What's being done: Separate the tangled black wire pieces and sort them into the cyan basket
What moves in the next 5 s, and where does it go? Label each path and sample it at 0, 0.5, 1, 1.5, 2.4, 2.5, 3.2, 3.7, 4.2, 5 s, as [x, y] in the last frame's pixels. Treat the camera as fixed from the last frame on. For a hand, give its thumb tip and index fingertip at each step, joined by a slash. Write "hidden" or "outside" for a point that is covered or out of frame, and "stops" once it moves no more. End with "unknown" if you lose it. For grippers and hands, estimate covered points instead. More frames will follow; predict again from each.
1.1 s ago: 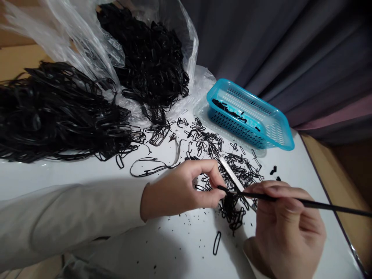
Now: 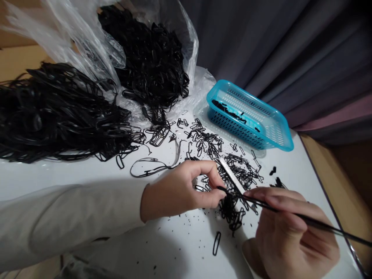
black tweezers: [294, 217] [242, 221] [260, 203] [276, 188] [268, 193] [264, 191] [292, 119] [268, 166] [278, 212] [264, 216]
small black wire piece: hidden hidden hidden hidden hidden hidden hidden [197, 161] [213, 171] [217, 176]
left hand: [223, 195]/[215, 192] [229, 195]/[217, 194] [230, 198]/[217, 197] [221, 194]/[218, 194] [224, 188]/[220, 189] [225, 186]/[220, 189] [191, 156]/[202, 160] [194, 159]/[197, 161] [209, 174]/[213, 171] [218, 182]/[217, 176]
right hand: [288, 209]/[273, 204] [240, 250]/[233, 235] [226, 238]/[220, 229] [256, 188]/[246, 188] [235, 191]/[234, 191] [236, 188]/[234, 191] [292, 110]/[278, 117] [258, 168]/[252, 161] [250, 196]/[259, 194] [246, 208]/[258, 203]

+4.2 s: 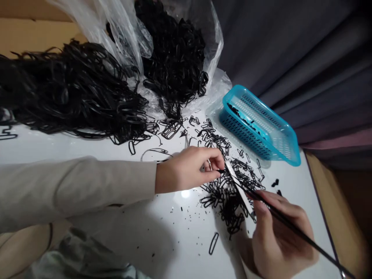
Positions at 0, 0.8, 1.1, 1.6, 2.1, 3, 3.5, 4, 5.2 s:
black tweezers: [285, 221] [271, 222] [270, 222] [258, 235] [264, 234] [258, 237] [253, 238] [260, 236] [262, 236]
small black wire piece: [221, 171] [225, 177] [225, 179] [220, 174] [225, 176] [224, 180] [223, 180] [224, 179] [220, 183]
left hand: [218, 174]/[221, 172] [226, 183]/[225, 177] [227, 184]/[226, 177] [221, 178]/[216, 172] [228, 184]/[222, 174] [228, 192]/[214, 177] [225, 186]/[219, 178] [220, 177]/[227, 177] [215, 184]/[224, 185]
right hand: [256, 202]/[267, 201] [250, 212]/[266, 209] [249, 207]/[263, 204] [240, 205]/[242, 207] [246, 209]/[247, 211] [236, 211]/[241, 214] [240, 212]/[238, 212] [247, 225]/[246, 225] [243, 218]/[240, 214]

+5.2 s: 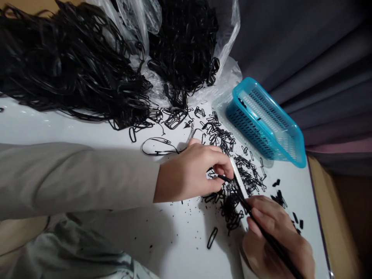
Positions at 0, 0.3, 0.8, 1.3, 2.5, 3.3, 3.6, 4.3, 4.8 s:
black tweezers: [269, 238] [269, 238] [287, 223] [264, 194] [278, 202] [290, 216] [293, 227] [279, 241] [276, 223]
small black wire piece: [225, 179] [225, 179] [223, 180] [230, 185] [232, 187] [231, 186] [230, 186] [232, 191] [235, 191]
left hand: [220, 180]/[229, 181] [220, 180]/[228, 182] [218, 181]/[226, 182] [230, 189]/[230, 183] [239, 198]/[233, 189] [237, 197]/[231, 191] [237, 197]/[231, 191] [238, 202]/[231, 197] [241, 202]/[237, 195]
right hand: [247, 217]/[247, 214] [251, 218]/[248, 215] [258, 205]/[258, 204] [258, 188]/[251, 195] [276, 197]/[265, 202] [271, 207]/[271, 205] [271, 213]/[272, 213] [258, 220]/[256, 222] [240, 204]/[241, 198]

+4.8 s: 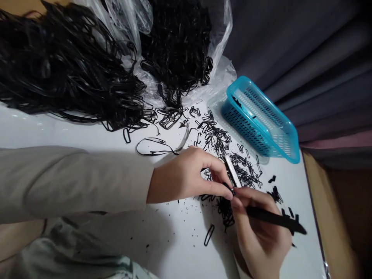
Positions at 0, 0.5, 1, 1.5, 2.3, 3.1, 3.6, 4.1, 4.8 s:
black tweezers: [269, 217] [280, 198] [291, 183] [291, 229] [281, 227] [255, 239] [259, 237] [263, 234] [255, 235]
small black wire piece: hidden hidden hidden [225, 166] [223, 173] [230, 178] [237, 186] [233, 181] [230, 181]
left hand: [234, 198]/[231, 192] [216, 159]/[219, 168] [208, 175]/[201, 172] [223, 168]/[219, 171] [222, 176]/[226, 175] [228, 178]/[229, 176] [238, 194]/[243, 188] [233, 185]/[235, 181] [230, 182]/[235, 184]

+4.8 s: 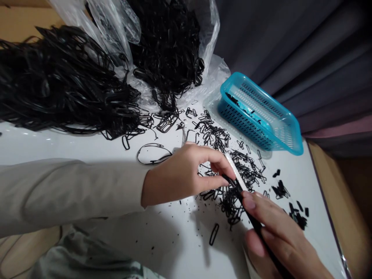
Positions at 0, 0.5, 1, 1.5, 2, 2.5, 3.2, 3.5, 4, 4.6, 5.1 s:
black tweezers: [257, 231] [252, 232] [257, 238] [263, 244] [248, 247] [238, 243] [252, 235] [256, 234] [318, 137] [303, 180] [301, 205]
small black wire piece: [228, 179] [232, 184] [228, 180] [228, 193] [225, 196] [224, 203] [230, 192] [229, 191] [297, 120] hidden hidden
small black wire piece: hidden hidden hidden hidden hidden hidden hidden hidden hidden [208, 158] [225, 167]
left hand: [229, 180]/[234, 181] [233, 186]/[234, 185] [231, 184]/[232, 181] [225, 192]/[231, 194] [225, 199]/[227, 196] [216, 199]/[233, 191] [224, 188]/[227, 191] [224, 187]/[225, 188] [221, 144]/[213, 158] [210, 156]/[205, 161] [224, 171]/[225, 168]

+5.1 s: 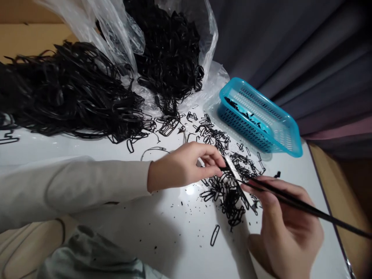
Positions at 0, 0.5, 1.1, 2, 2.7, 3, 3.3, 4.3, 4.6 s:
black tweezers: [296, 204] [283, 224] [273, 227] [254, 236] [280, 230] [280, 230] [282, 230] [264, 237] [251, 242]
small black wire piece: [224, 168] [226, 173] [225, 174] [227, 178] [228, 176] [228, 177] [226, 175] [226, 180] [225, 182]
left hand: [223, 172]/[224, 170] [225, 175]/[226, 175] [225, 174]/[225, 176] [227, 179]/[224, 184] [227, 176]/[226, 179] [227, 176]/[226, 180] [226, 174]/[225, 176] [224, 178]/[226, 181] [225, 178]/[225, 184]
right hand: [262, 190]/[266, 183] [251, 203]/[265, 199] [250, 210]/[252, 203] [248, 236]/[232, 220] [254, 212]/[258, 210] [253, 210]/[255, 207] [255, 211]/[260, 206] [246, 224]/[239, 214] [243, 223]/[235, 214]

